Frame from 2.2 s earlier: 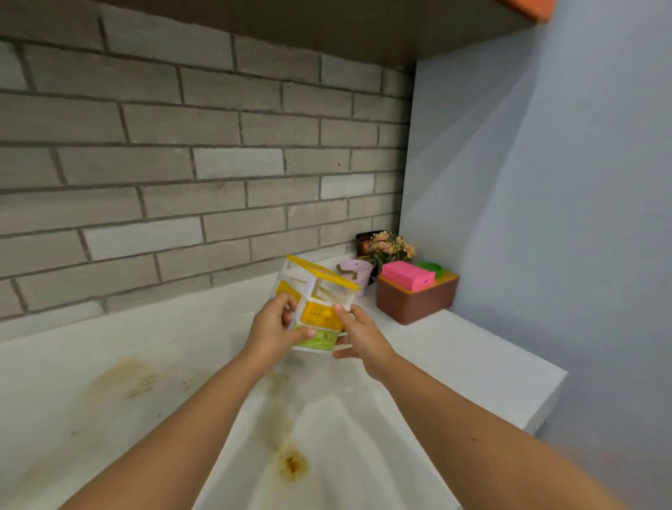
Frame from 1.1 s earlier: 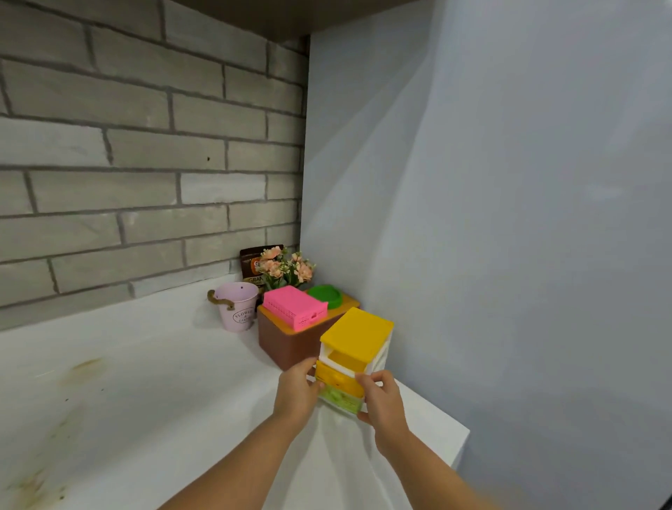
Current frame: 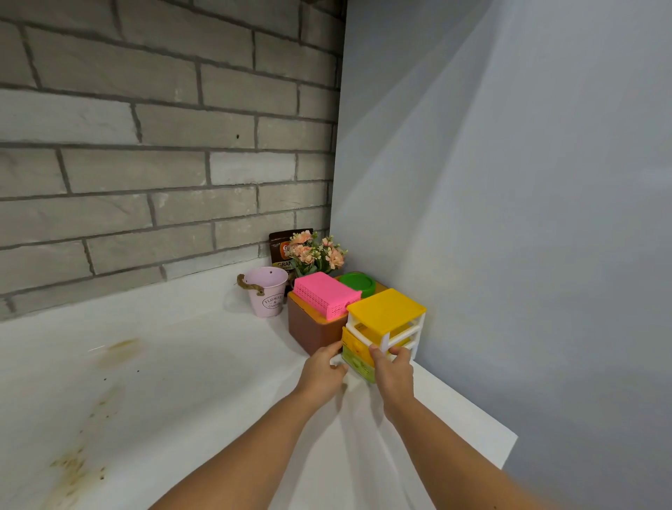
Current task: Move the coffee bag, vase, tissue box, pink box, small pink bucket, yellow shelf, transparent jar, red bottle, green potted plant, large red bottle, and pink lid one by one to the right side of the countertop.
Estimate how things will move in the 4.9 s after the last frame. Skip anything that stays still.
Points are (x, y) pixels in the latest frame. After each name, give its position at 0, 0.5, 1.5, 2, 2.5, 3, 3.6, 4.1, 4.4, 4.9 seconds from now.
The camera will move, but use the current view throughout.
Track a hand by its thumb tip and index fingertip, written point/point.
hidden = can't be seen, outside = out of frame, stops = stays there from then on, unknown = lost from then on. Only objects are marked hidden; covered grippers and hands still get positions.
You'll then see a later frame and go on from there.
clear jar with blue lid: hidden hidden hidden hidden hidden hidden outside (391, 474) (418, 410) (431, 387)
clear lidless plastic tub: hidden hidden hidden hidden hidden hidden hidden outside (370, 481) (396, 416)
left hand: (344, 361)/(345, 338) (294, 368)/(293, 360) unknown
right hand: (375, 343)/(388, 348) (343, 364)/(351, 370) outside unknown

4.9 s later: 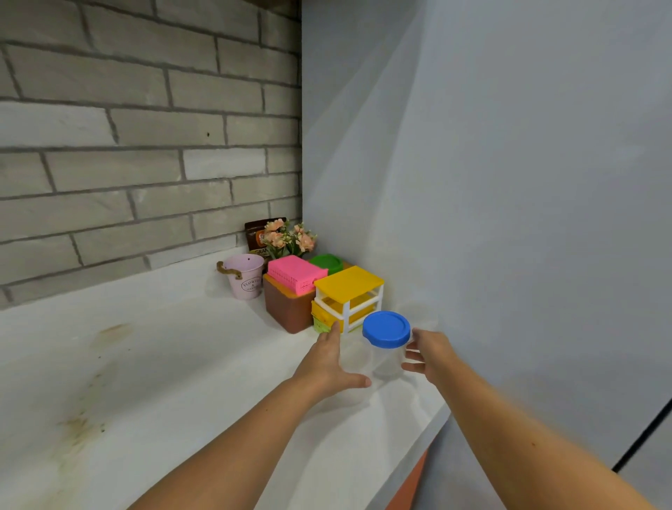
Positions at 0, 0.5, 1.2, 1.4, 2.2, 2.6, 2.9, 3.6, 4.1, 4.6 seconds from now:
left hand: (373, 378)/(336, 316) (381, 377)/(339, 317) (374, 367)/(326, 317) (355, 346)/(310, 316) outside unknown
right hand: (412, 334)/(407, 340) (412, 335)/(404, 343) (411, 333)/(412, 340) (400, 320)/(400, 325) (35, 467)/(55, 482) outside unknown

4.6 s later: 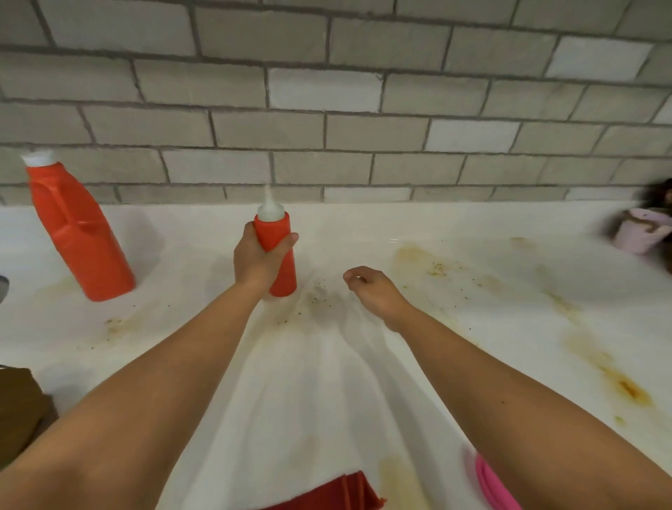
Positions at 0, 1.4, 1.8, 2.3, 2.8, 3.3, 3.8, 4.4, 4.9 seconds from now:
red squeeze bottle: (276, 250) outside outside outside outside outside stops
left hand: (294, 231)/(268, 226) outside outside outside outside outside outside (563, 298)/(541, 291) (327, 324)/(315, 319)
right hand: (347, 273)/(342, 275) outside outside outside outside outside outside (610, 307)/(608, 293) (392, 320)/(397, 300)

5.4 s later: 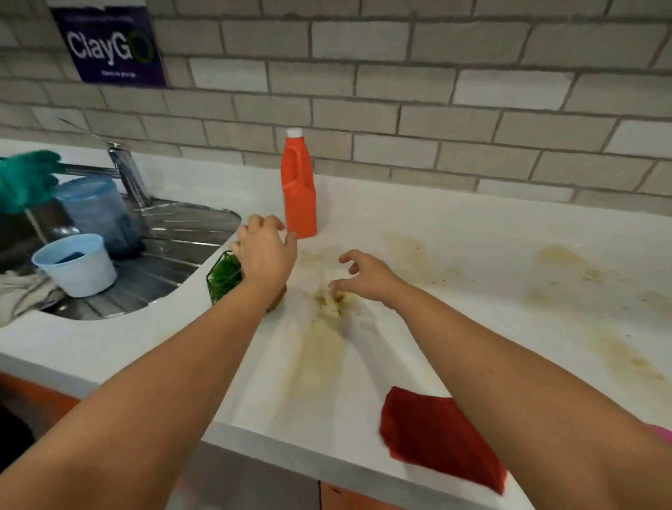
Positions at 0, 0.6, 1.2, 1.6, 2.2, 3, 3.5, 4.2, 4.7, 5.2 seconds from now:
green plant in geometric wire pot: (231, 280) (258, 281) (384, 259) (538, 278) outside outside outside outside outside outside
left hand: (287, 229)/(277, 225) (240, 222)/(239, 244) (381, 198)/(376, 224) (557, 211)/(540, 238) outside outside unknown
right hand: (328, 283)/(339, 260) (240, 297)/(273, 243) (377, 276)/(408, 227) (544, 302)/(583, 246) outside outside unknown

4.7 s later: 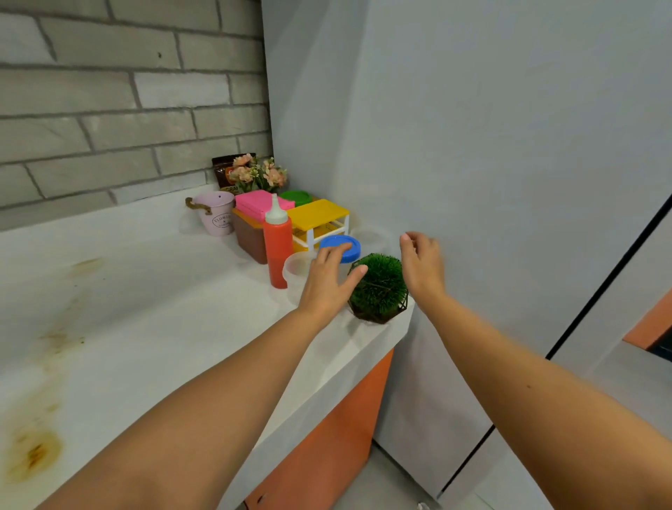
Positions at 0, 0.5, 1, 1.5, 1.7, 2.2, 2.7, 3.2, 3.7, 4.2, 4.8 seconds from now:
left hand: (363, 264)/(348, 242) (150, 285)/(146, 279) outside unknown
right hand: (405, 236)/(402, 237) (212, 249)/(215, 251) outside unknown

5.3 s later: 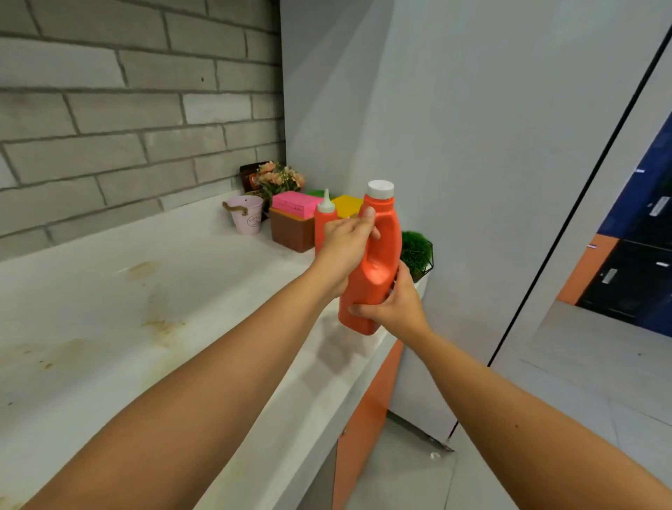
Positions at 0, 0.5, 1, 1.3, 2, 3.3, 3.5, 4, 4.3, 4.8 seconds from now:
large red bottle with white cap: (374, 261) (388, 249) (387, 244) stops
round pink lid: hidden hidden hidden hidden hidden outside outside (238, 370) (289, 286) (287, 215)
left hand: (373, 204)/(380, 238) (390, 203)/(395, 227) (386, 200)/(389, 213) (352, 205)/(359, 219) (167, 298)/(176, 305) outside outside (210, 357)/(215, 366) (262, 284)/(270, 289) (269, 216)/(269, 219)
right hand: (347, 308)/(379, 259) (368, 283)/(394, 252) (372, 277)/(397, 264) (370, 281)/(391, 295) (219, 351)/(235, 347) outside outside (276, 336)/(271, 339) (309, 271)/(304, 262) (324, 260)/(325, 255)

